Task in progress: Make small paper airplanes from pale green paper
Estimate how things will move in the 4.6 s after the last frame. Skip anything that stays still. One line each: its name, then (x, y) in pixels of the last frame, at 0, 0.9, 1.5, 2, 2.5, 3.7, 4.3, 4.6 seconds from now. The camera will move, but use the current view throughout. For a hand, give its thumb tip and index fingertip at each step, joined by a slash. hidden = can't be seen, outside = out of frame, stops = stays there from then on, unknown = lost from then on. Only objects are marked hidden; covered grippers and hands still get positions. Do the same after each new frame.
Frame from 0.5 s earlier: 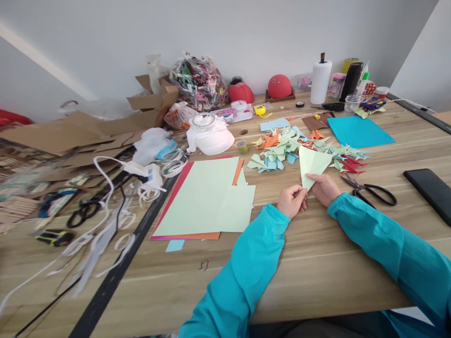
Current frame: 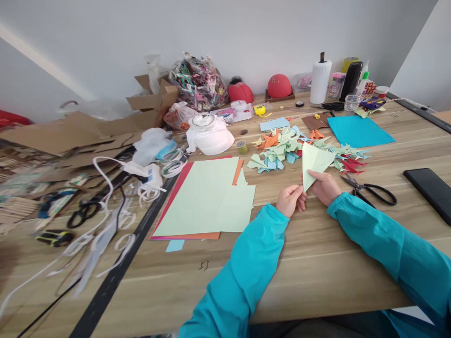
pale green folded paper airplane: (315, 163) (306, 167) (303, 172) (302, 169) (306, 171) (291, 206) (301, 208) (307, 215)
left hand: (306, 185)/(305, 196) (309, 186)/(306, 195) (306, 190)/(303, 198) (305, 187)/(302, 196) (284, 174)/(281, 178) (277, 175)/(280, 181) (288, 176)/(285, 186) (299, 182)/(295, 188)
right hand: (308, 170)/(307, 170) (303, 180)/(304, 187) (313, 169)/(308, 170) (307, 174)/(306, 173) (300, 188)/(297, 177) (300, 198)/(305, 204) (303, 182)/(304, 193) (293, 198)/(297, 202)

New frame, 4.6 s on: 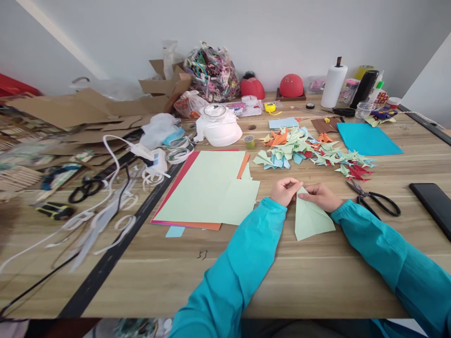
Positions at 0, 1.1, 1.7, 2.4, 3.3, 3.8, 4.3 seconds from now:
pale green folded paper airplane: (310, 217) (302, 186) (313, 199) (312, 199) (298, 198) (305, 206) (302, 202)
left hand: (305, 183)/(300, 189) (296, 178)/(294, 177) (307, 192)/(304, 198) (304, 204)/(304, 191) (286, 194)/(295, 188) (294, 209)/(299, 208) (295, 213)/(298, 213)
right hand: (298, 198)/(301, 203) (309, 180)/(308, 175) (307, 191)/(308, 193) (317, 202)/(313, 201) (319, 209)/(308, 203) (317, 207)/(311, 209) (312, 213)/(309, 213)

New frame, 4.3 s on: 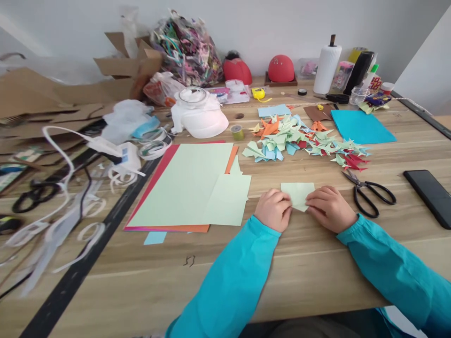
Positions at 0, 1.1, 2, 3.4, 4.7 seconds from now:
left hand: (291, 207)/(294, 208) (290, 200)/(290, 205) (291, 200)/(289, 205) (290, 201)/(289, 204) (290, 202)/(298, 193)
right hand: (309, 207)/(306, 207) (305, 197)/(313, 204) (306, 197)/(313, 204) (306, 198)/(315, 206) (310, 199)/(305, 196)

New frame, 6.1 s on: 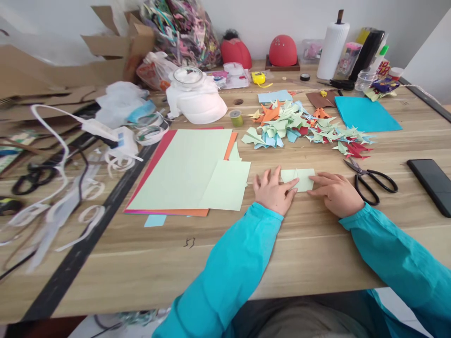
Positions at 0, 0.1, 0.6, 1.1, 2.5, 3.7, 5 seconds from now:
left hand: (296, 189)/(297, 180) (298, 191)/(298, 180) (298, 189)/(298, 191) (298, 187)/(296, 189) stops
right hand: (325, 191)/(308, 193) (322, 191)/(308, 193) (308, 188)/(303, 188) (307, 187)/(302, 184) (304, 183)/(301, 190) (306, 181)/(301, 183) (303, 186)/(299, 190)

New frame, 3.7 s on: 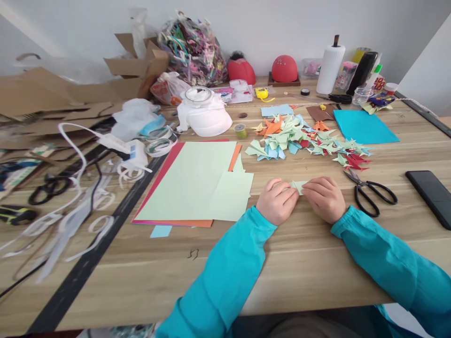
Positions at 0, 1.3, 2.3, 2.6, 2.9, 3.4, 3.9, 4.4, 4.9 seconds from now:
pale green folded paper airplane: (299, 187) (298, 187) (297, 189) (296, 188) (297, 185) (300, 188) (301, 189) (306, 191) (308, 195)
left hand: (296, 196)/(299, 196) (295, 196)/(298, 198) (291, 194)/(293, 196) (291, 192)/(292, 194) (288, 190)/(291, 191) (293, 187)/(286, 186) (294, 188)/(290, 185) (296, 192)/(295, 183) (297, 197)/(300, 186)
right hand: (307, 192)/(302, 194) (304, 198)/(301, 201) (307, 195)/(300, 196) (307, 195)/(302, 196) (310, 191)/(305, 185) (309, 187)/(303, 184) (308, 191)/(305, 186) (312, 188)/(311, 186) (313, 189)/(310, 186)

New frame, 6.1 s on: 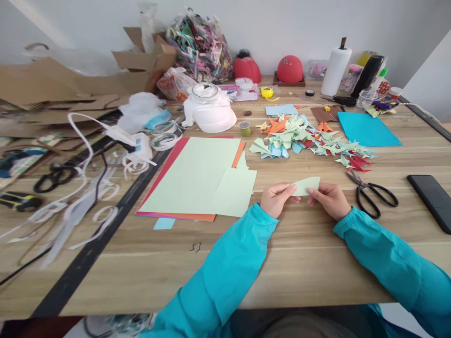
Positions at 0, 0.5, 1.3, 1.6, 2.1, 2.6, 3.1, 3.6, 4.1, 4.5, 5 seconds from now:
pale green folded paper airplane: (307, 186) (305, 190) (306, 190) (307, 190) (308, 188) (310, 188) (312, 188) (305, 197) (301, 194) (300, 200) (301, 202)
left hand: (299, 187)/(301, 189) (298, 186)/(293, 199) (307, 193)/(296, 204) (300, 185)/(297, 202) (309, 196)/(298, 204) (301, 183)/(301, 194) (300, 184)/(300, 190) (298, 188)/(298, 186) (292, 184)/(294, 181) (294, 188)/(298, 186) (297, 190)/(299, 193)
right hand: (307, 191)/(308, 201) (305, 196)/(307, 202) (306, 196)/(307, 202) (306, 196)/(307, 200) (306, 197)/(306, 198) (307, 193)/(308, 200) (308, 196)/(303, 197) (312, 198)/(299, 190) (307, 193)/(307, 204) (306, 196)/(299, 193) (306, 195)/(301, 190)

